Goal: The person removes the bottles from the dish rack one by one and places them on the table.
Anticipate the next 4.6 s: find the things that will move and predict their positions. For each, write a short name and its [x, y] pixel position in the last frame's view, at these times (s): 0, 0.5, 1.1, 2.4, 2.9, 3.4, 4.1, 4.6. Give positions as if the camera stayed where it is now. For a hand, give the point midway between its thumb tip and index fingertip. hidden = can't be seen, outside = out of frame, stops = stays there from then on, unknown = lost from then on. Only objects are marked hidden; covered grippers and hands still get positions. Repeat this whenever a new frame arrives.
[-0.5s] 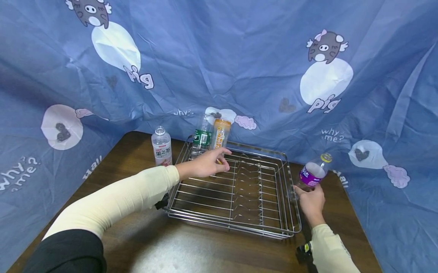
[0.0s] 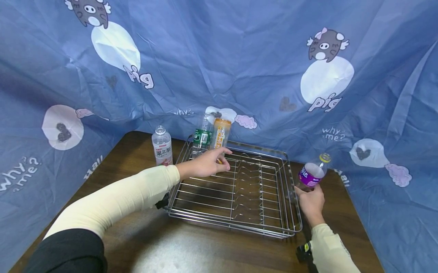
left hand: [229, 159] [228, 159] [221, 158] [207, 172] [204, 176] stops
right hand: [294, 183] [294, 183] [294, 183] [298, 183] [310, 174] [299, 169] [277, 170] [265, 166]

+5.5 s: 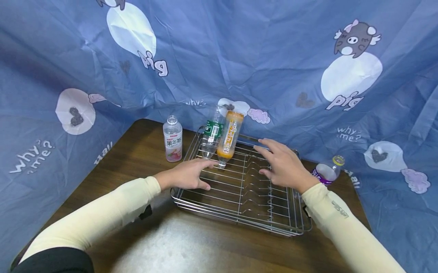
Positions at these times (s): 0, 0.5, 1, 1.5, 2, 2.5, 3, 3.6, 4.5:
right hand: [252, 158] [245, 157] [240, 154] [232, 150] [228, 150] [228, 148] [227, 147] [225, 144] [225, 143]

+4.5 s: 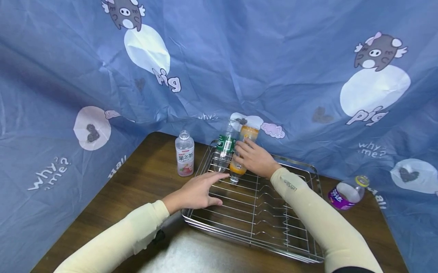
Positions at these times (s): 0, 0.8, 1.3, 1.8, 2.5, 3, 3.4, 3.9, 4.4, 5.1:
orange-label plastic bottle: [243, 153] [243, 153] [243, 153] [243, 153] [258, 160] [256, 166] [258, 170] [261, 171] [266, 165] [268, 162]
left hand: [224, 186] [224, 185] [224, 183] [225, 180] [222, 176] [224, 175] [226, 173] [229, 172] [233, 168] [238, 165]
right hand: [238, 156] [240, 157] [244, 156] [249, 156] [250, 157] [251, 159] [251, 162] [251, 160] [254, 156] [257, 154]

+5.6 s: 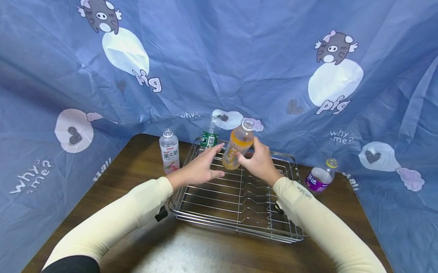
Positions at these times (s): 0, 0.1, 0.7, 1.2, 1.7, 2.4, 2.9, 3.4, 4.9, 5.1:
orange-label plastic bottle: [237, 145] [238, 145] [235, 145] [233, 146] [232, 148] [230, 150] [226, 152] [217, 150] [190, 141] [184, 140]
left hand: [222, 157] [223, 156] [227, 151] [227, 150] [226, 152] [226, 154] [221, 153] [210, 155] [184, 146] [181, 146]
right hand: [237, 147] [237, 146] [233, 145] [230, 146] [229, 147] [229, 148] [227, 151] [227, 153] stops

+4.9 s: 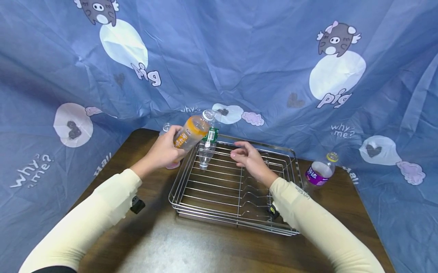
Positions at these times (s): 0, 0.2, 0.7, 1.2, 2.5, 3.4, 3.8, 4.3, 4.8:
orange-label plastic bottle: [190, 136] [184, 134] [175, 137] [171, 139] [165, 154] [166, 158] [166, 158] [166, 159] [177, 168]
left hand: [184, 141] [181, 141] [176, 144] [172, 147] [167, 160] [166, 165] [166, 165] [166, 165] [161, 154]

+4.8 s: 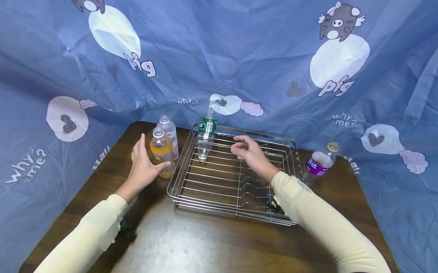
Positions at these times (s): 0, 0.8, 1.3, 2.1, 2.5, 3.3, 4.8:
left hand: [158, 147] [168, 132] [182, 125] [193, 127] [195, 128] [205, 131] [216, 128]
right hand: [229, 143] [233, 144] [239, 147] [246, 146] [251, 148] [260, 151] [271, 156]

